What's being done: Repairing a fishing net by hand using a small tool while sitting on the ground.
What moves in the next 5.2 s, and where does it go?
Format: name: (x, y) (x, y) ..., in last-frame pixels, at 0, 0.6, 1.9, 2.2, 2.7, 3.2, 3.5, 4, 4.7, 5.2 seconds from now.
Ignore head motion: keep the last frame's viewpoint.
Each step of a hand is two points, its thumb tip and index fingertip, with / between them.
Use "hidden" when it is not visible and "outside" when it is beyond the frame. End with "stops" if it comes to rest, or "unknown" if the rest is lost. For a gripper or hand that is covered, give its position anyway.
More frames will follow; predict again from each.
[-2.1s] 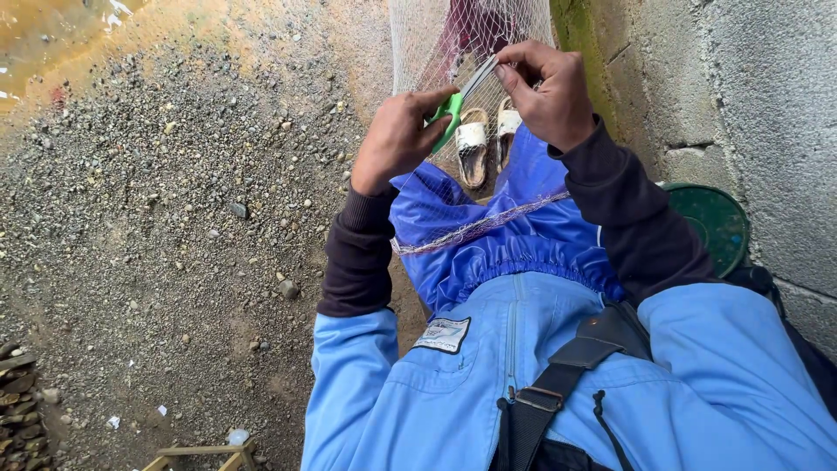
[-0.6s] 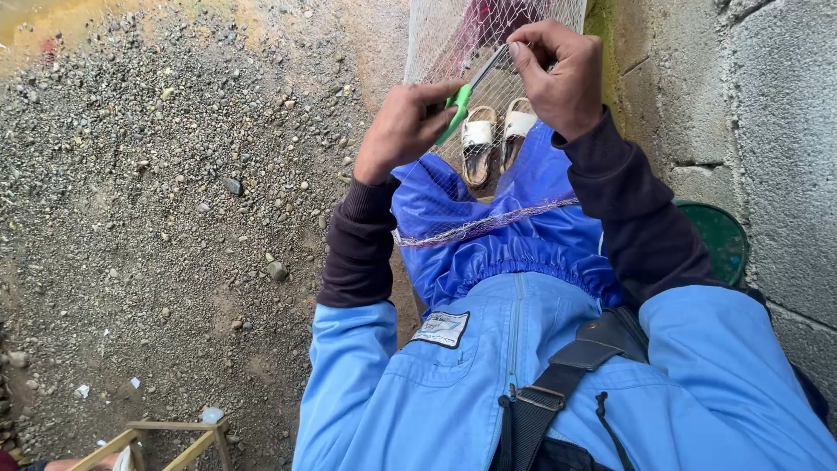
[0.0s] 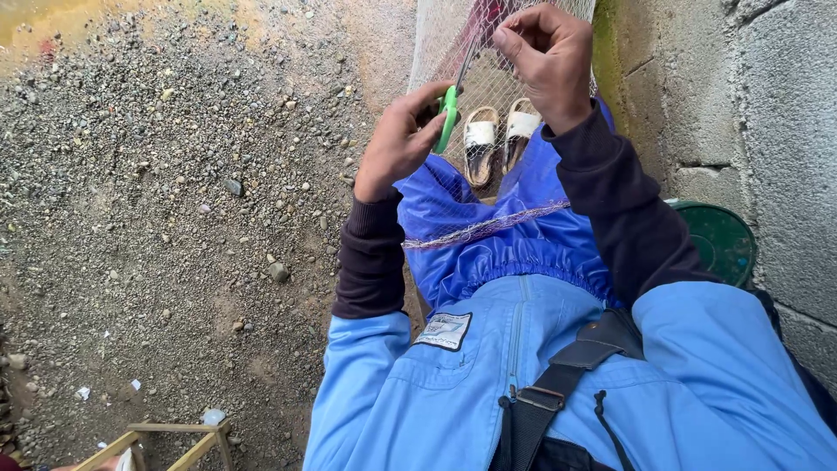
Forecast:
green-handled scissors: (452, 97) (469, 102) (457, 100) (460, 102) (474, 105) (478, 99) (481, 95) (474, 94) (466, 97) (460, 105)
left hand: (452, 115)/(460, 87) (475, 120)/(482, 90) (459, 119)/(461, 84) (463, 119)/(466, 87) (471, 125)/(477, 89) (477, 118)/(481, 78) (478, 113)/(484, 76) (473, 113)/(474, 77) (466, 118)/(466, 83) (463, 124)/(463, 89)
right hand: (492, 30)/(501, 35) (516, 28)/(519, 38) (489, 34)/(499, 19) (515, 30)/(516, 36) (518, 37)/(522, 36) (521, 43)/(520, 47) (525, 43)/(524, 51) (519, 36)/(520, 32) (512, 38)/(512, 40) (502, 36)/(506, 16)

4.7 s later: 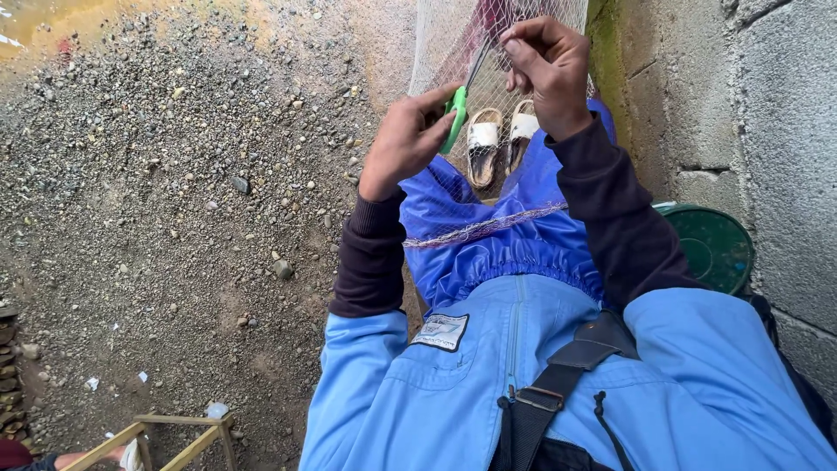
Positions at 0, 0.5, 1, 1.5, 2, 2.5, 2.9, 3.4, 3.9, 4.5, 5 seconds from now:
green-handled scissors: (460, 98) (454, 106) (458, 110) (462, 100) (472, 98) (478, 92) (478, 90) (462, 95) (467, 109) (484, 115) (503, 111)
left hand: (460, 119)/(462, 84) (456, 124)/(458, 90) (458, 130)/(462, 97) (462, 119)/(465, 83) (471, 117)/(474, 84) (475, 110)/(479, 76) (476, 106)/(478, 76) (462, 113)/(462, 83) (468, 127)/(475, 100) (491, 128)/(499, 108) (513, 124)/(523, 104)
right hand: (506, 40)/(505, 42) (496, 38)/(500, 18) (498, 28)/(494, 30) (501, 32)/(499, 30) (510, 32)/(508, 40) (515, 44)/(515, 47) (515, 43)/(516, 47) (514, 25)/(510, 40) (511, 12)/(504, 12) (509, 8)/(506, 15) (530, 10)/(529, 20)

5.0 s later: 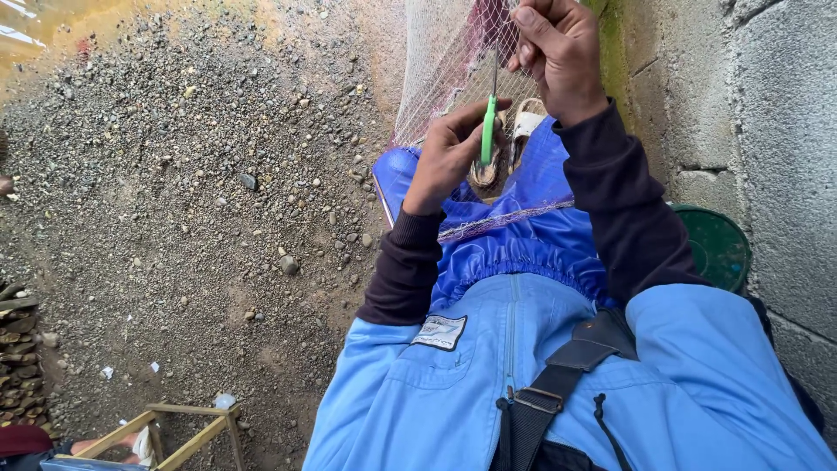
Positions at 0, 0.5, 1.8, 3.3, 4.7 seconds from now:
green-handled scissors: (490, 110) (500, 114) (504, 107) (495, 160) hidden
left hand: (499, 123)/(511, 103) (510, 123)/(529, 112) (511, 118)/(531, 107) (505, 168)/(522, 154) (649, 270)/(641, 272)
right hand: (517, 9)/(515, 19) (514, 16)/(515, 25) (515, 27)/(516, 31) (506, 15)/(497, 10) (569, 60)/(553, 49)

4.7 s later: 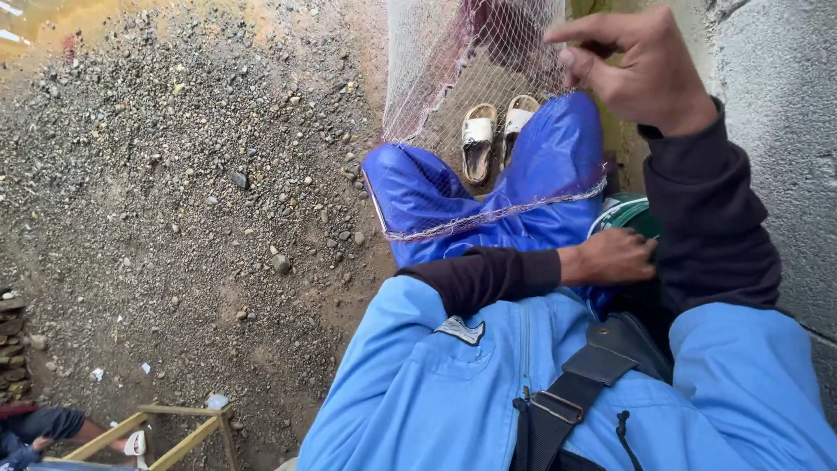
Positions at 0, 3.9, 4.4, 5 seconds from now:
white and maroon fishing net: (477, 63) (461, 72) (470, 60) (475, 55)
right hand: (561, 50)/(544, 39) (491, 34)/(493, 36) (501, 44)/(504, 34) (482, 42)/(503, 41)

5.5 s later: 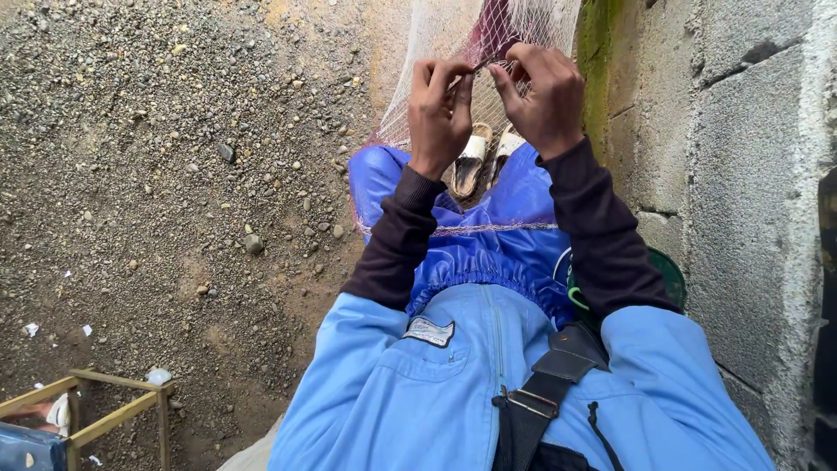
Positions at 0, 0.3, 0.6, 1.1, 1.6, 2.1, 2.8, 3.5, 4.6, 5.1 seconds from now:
thin brown netting needle: (471, 69) (489, 65) (581, 233) (494, 186) (489, 221) (499, 223) (497, 209) (492, 198) (502, 237) (502, 237)
white and maroon fishing net: (484, 73) (476, 73) (474, 70) (467, 75) (462, 77) (469, 76) (473, 79) (472, 78) (463, 84) (469, 85)
left hand: (466, 76)/(468, 69) (508, 74)/(498, 45) (563, 223)/(583, 219) (487, 189)/(492, 158) (492, 210)/(483, 178) (502, 219)/(506, 188) (493, 211)/(508, 181) (487, 201)/(499, 174) (494, 235)/(518, 206) (420, 157)/(410, 131)
right hand: (492, 65)/(507, 61) (491, 76)/(499, 68) (499, 73)/(503, 61) (517, 45)/(507, 11) (503, 55)/(497, 36) (514, 53)/(503, 34) (508, 56)/(497, 47) (507, 63)/(500, 54) (485, 58)/(488, 45) (494, 71)/(490, 64)

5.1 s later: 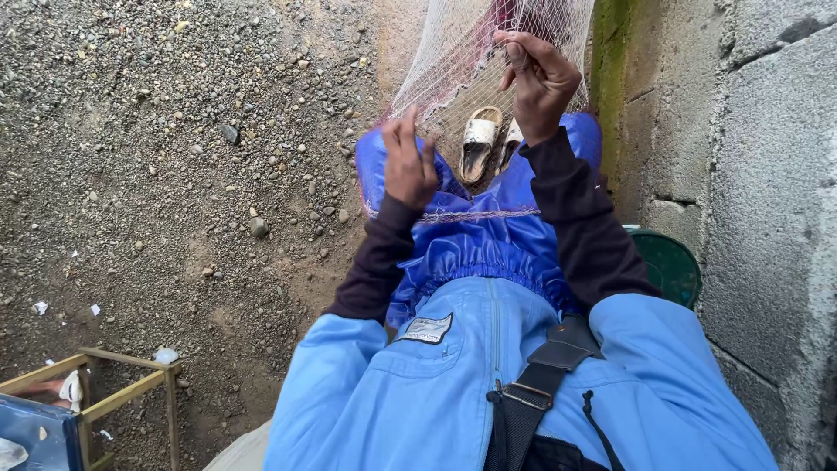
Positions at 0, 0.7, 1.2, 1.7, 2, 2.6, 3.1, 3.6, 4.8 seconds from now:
thin brown netting needle: (513, 224) (514, 224) (531, 238) (510, 215) (509, 216) (509, 217) (519, 230) (483, 196) (479, 38)
left hand: (431, 140)/(421, 113) (519, 224)/(508, 208) (530, 241)/(542, 235) (508, 218)/(520, 222) (506, 217)/(518, 221) (505, 218)/(518, 220) (516, 232)/(528, 235) (483, 207)/(497, 196) (452, 40)/(462, 23)
right hand: (513, 48)/(508, 40) (512, 12)/(509, 7) (500, 31)/(513, 22) (511, 41)/(512, 37) (511, 41)/(513, 33) (514, 42)/(518, 32) (506, 36)/(515, 27) stops

